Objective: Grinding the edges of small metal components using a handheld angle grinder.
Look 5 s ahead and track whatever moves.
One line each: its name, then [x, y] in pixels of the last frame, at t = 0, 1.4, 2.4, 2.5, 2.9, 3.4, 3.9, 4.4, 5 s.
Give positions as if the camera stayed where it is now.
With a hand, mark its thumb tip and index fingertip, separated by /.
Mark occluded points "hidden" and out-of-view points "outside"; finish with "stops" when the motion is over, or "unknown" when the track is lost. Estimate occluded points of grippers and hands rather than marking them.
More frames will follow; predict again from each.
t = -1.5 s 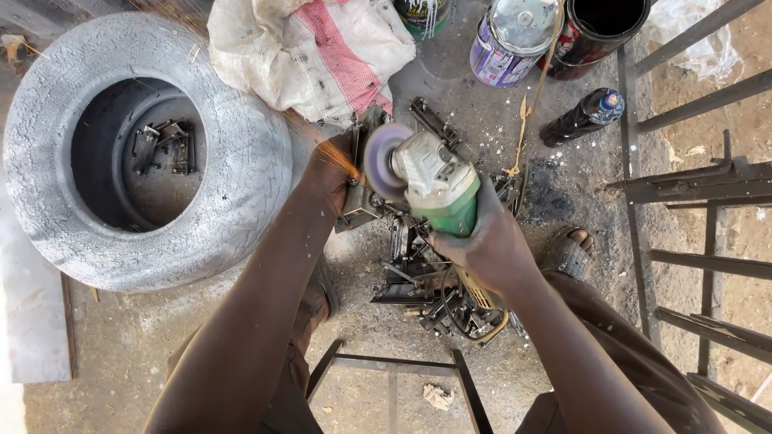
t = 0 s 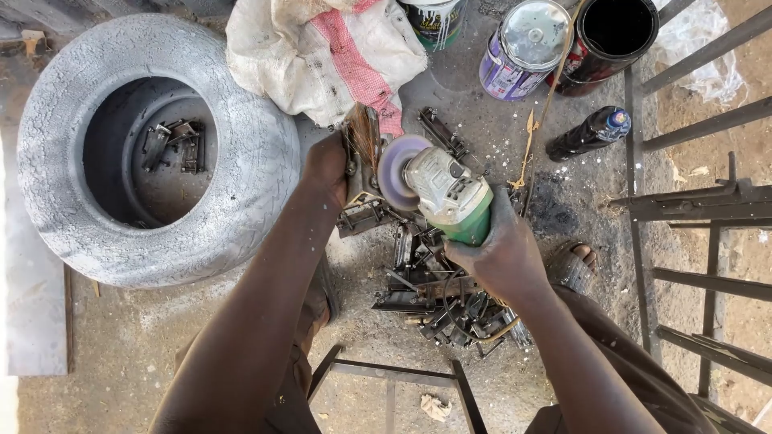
green angle grinder: [458, 211] [450, 224] [444, 243] [442, 245] [441, 243] [452, 217] [459, 215] [486, 199] [510, 187]
metal latch plate with rod: [362, 154] [351, 126] [359, 125] [350, 119] [336, 116] [359, 137] [381, 155] [391, 168] [414, 181]
left hand: [363, 139]/[374, 145] [323, 99]/[343, 102] [333, 92]/[350, 95] [322, 90]/[340, 94] [309, 79]/[324, 86] [349, 96]/[364, 106] [387, 109]/[399, 123] [393, 133]/[403, 142] [414, 154]/[423, 161]
right hand: [446, 252]/[470, 196] [437, 272]/[448, 214] [437, 268]/[431, 236] [432, 277]/[426, 239] [424, 273]/[429, 229] [438, 255]/[457, 203] [444, 252]/[465, 201] [458, 226]/[491, 187] [488, 215]/[529, 181]

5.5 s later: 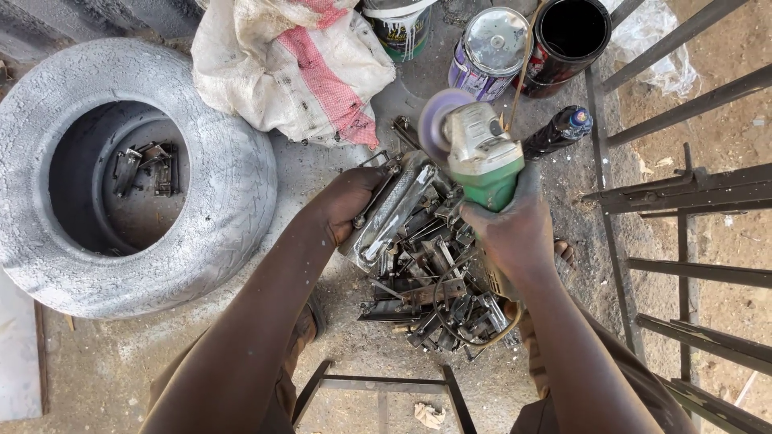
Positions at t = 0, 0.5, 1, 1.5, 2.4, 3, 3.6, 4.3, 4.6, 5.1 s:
green angle grinder: [486, 181] [482, 186] [490, 182] [496, 174] [473, 191] [458, 201] [441, 225] [502, 192] [517, 189] [505, 188]
metal latch plate with rod: [390, 211] [384, 216] [385, 214] [378, 192] [387, 206] [381, 170] [354, 140] [387, 197] [380, 237] [379, 230]
left hand: [391, 176]/[400, 186] [378, 170]/[386, 176] [394, 181]/[404, 188] [376, 155]/[384, 169] [420, 208]/[403, 163] [347, 106]/[380, 133] [288, 96]/[353, 113] [386, 165]/[407, 174] [381, 236]/[381, 243] [388, 224]/[373, 220]
right hand: [462, 213]/[500, 170] [470, 222]/[499, 173] [479, 212]/[512, 173] [479, 212]/[513, 175] [455, 219]/[488, 187] [445, 234]/[472, 196] [428, 262]/[445, 207] [468, 209]/[500, 185] [483, 198]/[514, 186] [467, 199]/[500, 188]

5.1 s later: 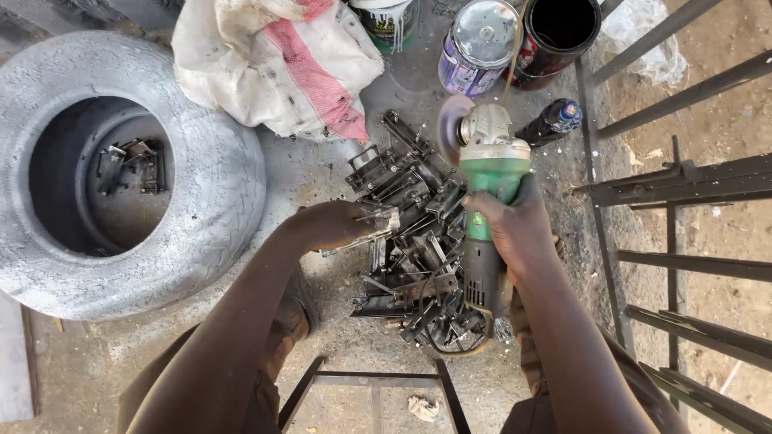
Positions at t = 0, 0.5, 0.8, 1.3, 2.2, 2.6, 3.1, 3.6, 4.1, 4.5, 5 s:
green angle grinder: [492, 183] [483, 186] [470, 192] [429, 213] [428, 211] [430, 211] [432, 208] [433, 209] [430, 211] [432, 208] [454, 204]
metal latch plate with rod: [368, 227] [343, 195] [331, 180] [352, 183] [348, 184] [349, 181] [355, 188] [356, 189] [352, 186] [350, 183] [365, 181]
left hand: [377, 221]/[363, 216] [334, 217]/[330, 196] [306, 136]/[317, 162] [326, 129]/[350, 155] [313, 135]/[342, 170] [316, 134]/[339, 160] [322, 141]/[345, 168] [323, 137]/[350, 163] [324, 136]/[340, 158] [318, 135]/[345, 163] [322, 134]/[352, 163]
right hand: [454, 195]/[488, 184] [447, 200]/[478, 185] [435, 211]/[469, 191] [403, 238]/[428, 211] [403, 244]/[431, 205] [401, 244]/[426, 202] [410, 242]/[432, 199] [408, 240]/[432, 204] [411, 245]/[430, 202] [409, 246]/[433, 202] [428, 230]/[459, 201]

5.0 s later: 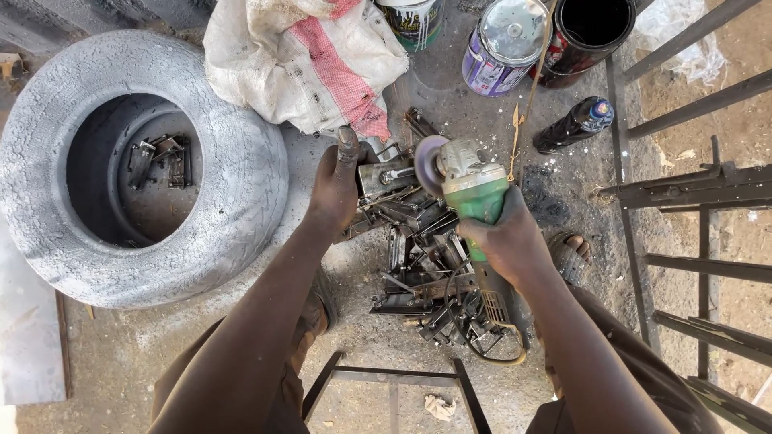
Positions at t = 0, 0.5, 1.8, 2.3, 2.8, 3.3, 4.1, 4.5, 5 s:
green angle grinder: [476, 203] [485, 191] [512, 181] [498, 180] [475, 190] [476, 193] [518, 176] [490, 184] [487, 182]
metal latch plate with rod: [387, 178] [378, 169] [393, 166] [412, 182] [400, 178] [398, 183] [406, 167] [400, 175] [399, 172]
left hand: [346, 131]/[374, 161] [329, 117]/[356, 145] [383, 177]/[384, 165] [395, 193]/[393, 178] [399, 187]/[390, 173] [397, 185]/[393, 170] [394, 193]/[385, 176] [392, 183]/[383, 172] [387, 185]/[380, 170]
right hand: [450, 228]/[481, 199] [451, 216]/[483, 185] [476, 197]/[511, 181] [474, 209]/[512, 178] [459, 224]/[491, 189] [457, 222]/[493, 192] [494, 205]/[535, 176] [472, 213]/[510, 181] [472, 214]/[504, 181]

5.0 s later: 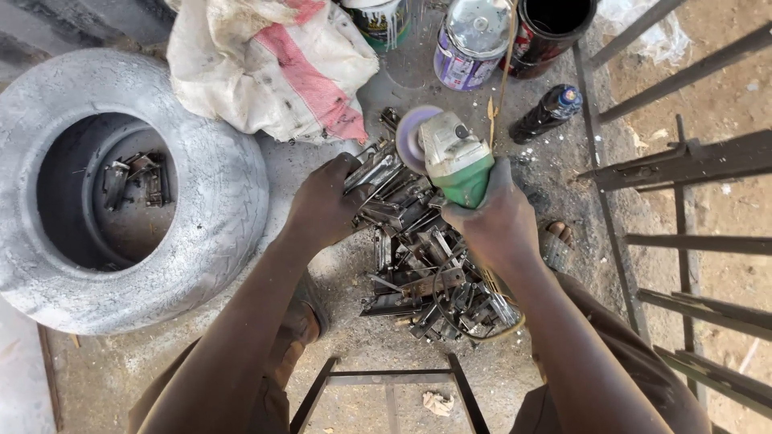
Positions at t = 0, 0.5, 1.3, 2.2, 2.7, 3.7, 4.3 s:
green angle grinder: [461, 178] [464, 175] [508, 163] [432, 194] [429, 212] [418, 222] [434, 218]
metal latch plate with rod: [375, 174] [386, 177] [344, 139] [332, 144] [308, 123] [338, 137] [187, 150]
left hand: [364, 188]/[356, 173] [379, 192]/[371, 176] [329, 147]/[334, 147] [308, 135]/[327, 126] [291, 106]/[301, 96] [294, 122]/[321, 118] [133, 119]/[166, 141]
right hand: [448, 212]/[478, 176] [450, 208]/[481, 167] [470, 173]/[509, 150] [423, 230]/[450, 179] [413, 245]/[431, 203] [395, 248]/[402, 222] [413, 238]/[428, 217]

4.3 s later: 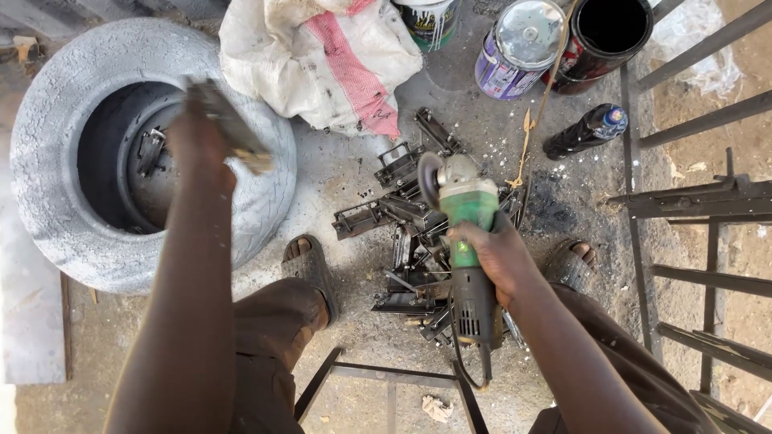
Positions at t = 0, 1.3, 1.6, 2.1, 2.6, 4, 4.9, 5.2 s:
green angle grinder: [468, 219] [504, 200] [510, 196] [483, 213] [448, 217] [454, 221] [462, 220] [465, 210]
metal latch plate with rod: [229, 124] [134, 203] stops
metal latch plate with rod: hidden [390, 201] [356, 145] [380, 180] [366, 152] [370, 155] [379, 163] [375, 160]
left hand: [190, 87]/[217, 112] [384, 185]/[382, 178] [314, 110]/[341, 135] [364, 148]/[379, 148] [354, 104]/[367, 114] [361, 107]/[371, 120] [373, 118]/[383, 127] [367, 121]/[377, 127]
right hand: [446, 237]/[461, 218] [481, 209]/[494, 204] [483, 203]/[500, 199] [445, 230]/[469, 209] [419, 246]/[439, 210] [424, 250]/[452, 210] [431, 246]/[457, 203] [437, 236]/[460, 197]

